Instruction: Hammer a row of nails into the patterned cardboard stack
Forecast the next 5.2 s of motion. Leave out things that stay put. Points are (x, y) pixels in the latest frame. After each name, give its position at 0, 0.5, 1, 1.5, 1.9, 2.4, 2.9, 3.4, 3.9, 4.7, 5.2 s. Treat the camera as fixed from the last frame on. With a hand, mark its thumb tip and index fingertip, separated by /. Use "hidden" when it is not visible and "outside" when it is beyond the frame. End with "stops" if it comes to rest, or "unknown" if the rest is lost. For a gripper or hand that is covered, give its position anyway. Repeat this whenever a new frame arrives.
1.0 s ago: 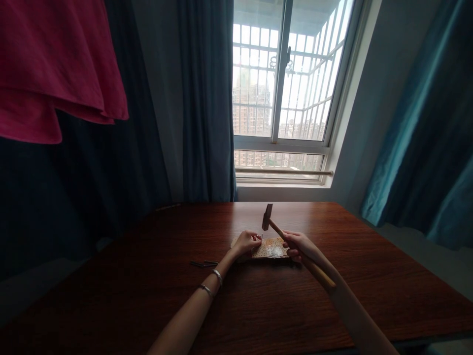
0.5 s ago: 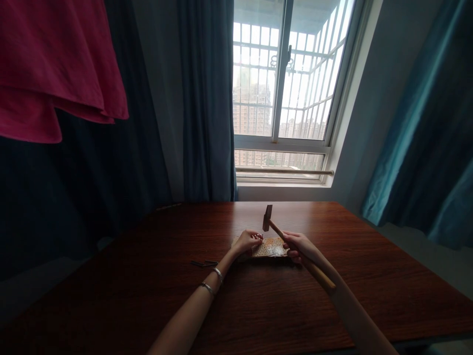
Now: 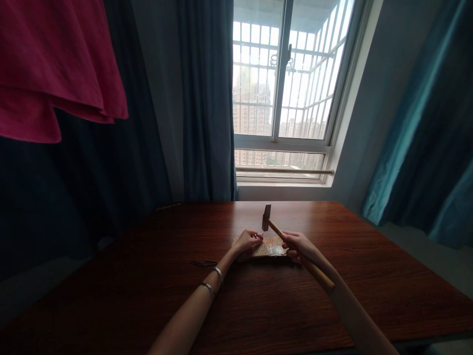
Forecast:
wooden-handled hammer: (292, 246) (291, 246) (290, 247) (291, 249) (292, 247) (296, 253) (294, 253) (291, 253) (283, 252) stops
right hand: (281, 235)/(279, 235) (280, 236)/(278, 236) (279, 236)/(276, 236) (279, 236)/(276, 235) (284, 233)/(280, 231) (288, 241)/(284, 236) (286, 239)/(282, 235) (282, 240)/(277, 235) (272, 239)/(266, 237) stops

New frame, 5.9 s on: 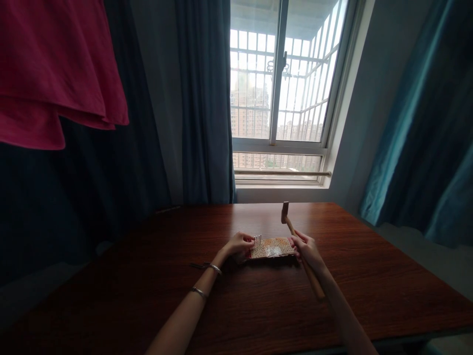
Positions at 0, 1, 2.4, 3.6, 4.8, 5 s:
wooden-handled hammer: (300, 247) (307, 254) stops
left hand: (255, 245)/(255, 243) (251, 257)/(249, 233) (253, 238)/(254, 238) (253, 238)/(254, 239) unknown
right hand: (291, 237)/(291, 229) (303, 248)/(303, 245) stops

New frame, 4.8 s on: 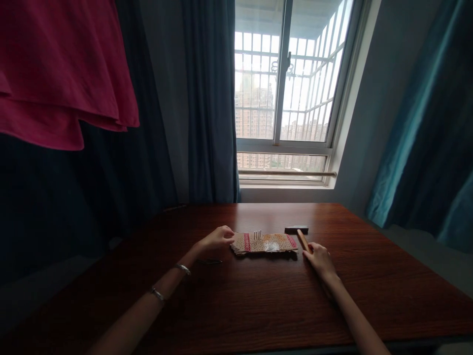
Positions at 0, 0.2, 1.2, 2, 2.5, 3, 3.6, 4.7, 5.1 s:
small metal nail: hidden hidden hidden (245, 266) (250, 267) (254, 263) (264, 231) (262, 235) (262, 235)
right hand: (306, 250)/(307, 246) (306, 251)/(307, 245) (292, 248)/(288, 246) (252, 265)/(251, 269) (252, 273)/(251, 272) (255, 267)/(254, 267) (265, 229)/(264, 230) (264, 232)/(262, 233) (263, 233)/(262, 233)

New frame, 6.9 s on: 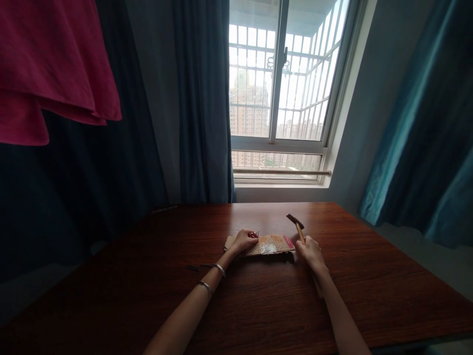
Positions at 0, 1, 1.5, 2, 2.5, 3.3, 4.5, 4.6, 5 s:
wooden-handled hammer: (308, 252) (284, 246) (283, 244) (284, 245) (284, 242) (280, 247) (284, 244) (286, 241) (284, 241)
right hand: (299, 241)/(300, 243) (274, 233)/(274, 236) (273, 231)/(271, 233) (273, 231)/(271, 232) (273, 231)/(270, 230) (270, 231)/(267, 232) (273, 230)/(270, 229) stops

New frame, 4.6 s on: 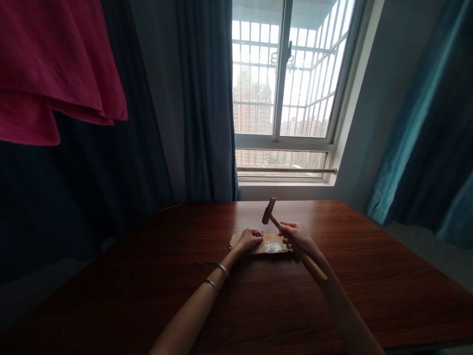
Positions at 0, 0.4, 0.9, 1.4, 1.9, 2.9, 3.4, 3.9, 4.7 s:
wooden-handled hammer: (291, 240) (290, 240) (288, 248) (287, 248) (287, 244) (285, 250) (286, 249) (286, 246) (306, 248)
left hand: (262, 239)/(261, 239) (262, 239)/(262, 240) (263, 239)/(261, 240) (262, 239)/(261, 240) (263, 239)/(261, 240) (263, 239)/(261, 240) (263, 239)/(262, 240) (262, 239)/(261, 240) (264, 240)/(263, 229)
right hand: (278, 227)/(276, 225) (278, 227)/(275, 226) (277, 231)/(273, 228) (276, 231)/(273, 228) (277, 231)/(273, 227) (276, 233)/(272, 229) (275, 233)/(271, 229) (276, 232)/(272, 227) (298, 236)/(300, 228)

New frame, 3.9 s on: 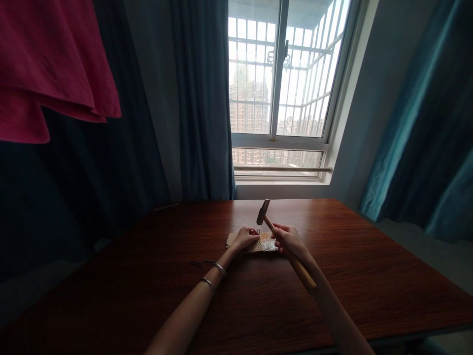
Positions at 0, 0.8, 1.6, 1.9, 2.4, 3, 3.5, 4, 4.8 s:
wooden-handled hammer: (283, 243) (303, 244) (324, 263) (324, 264) (326, 264) stops
left hand: (260, 237)/(259, 238) (261, 238)/(260, 228) (237, 216)/(242, 217) (237, 219)/(241, 220) (234, 213)/(239, 214) (194, 254)/(195, 254) (212, 259)/(210, 263) (215, 261)/(212, 265) (241, 281)/(248, 282)
right hand: (273, 229)/(270, 225) (294, 233)/(297, 225) (316, 251)/(314, 247) (316, 252)/(315, 250) (318, 254)/(316, 251) (316, 259)/(311, 253) (302, 283)/(294, 283) (298, 293)/(289, 292) (255, 287)/(252, 283)

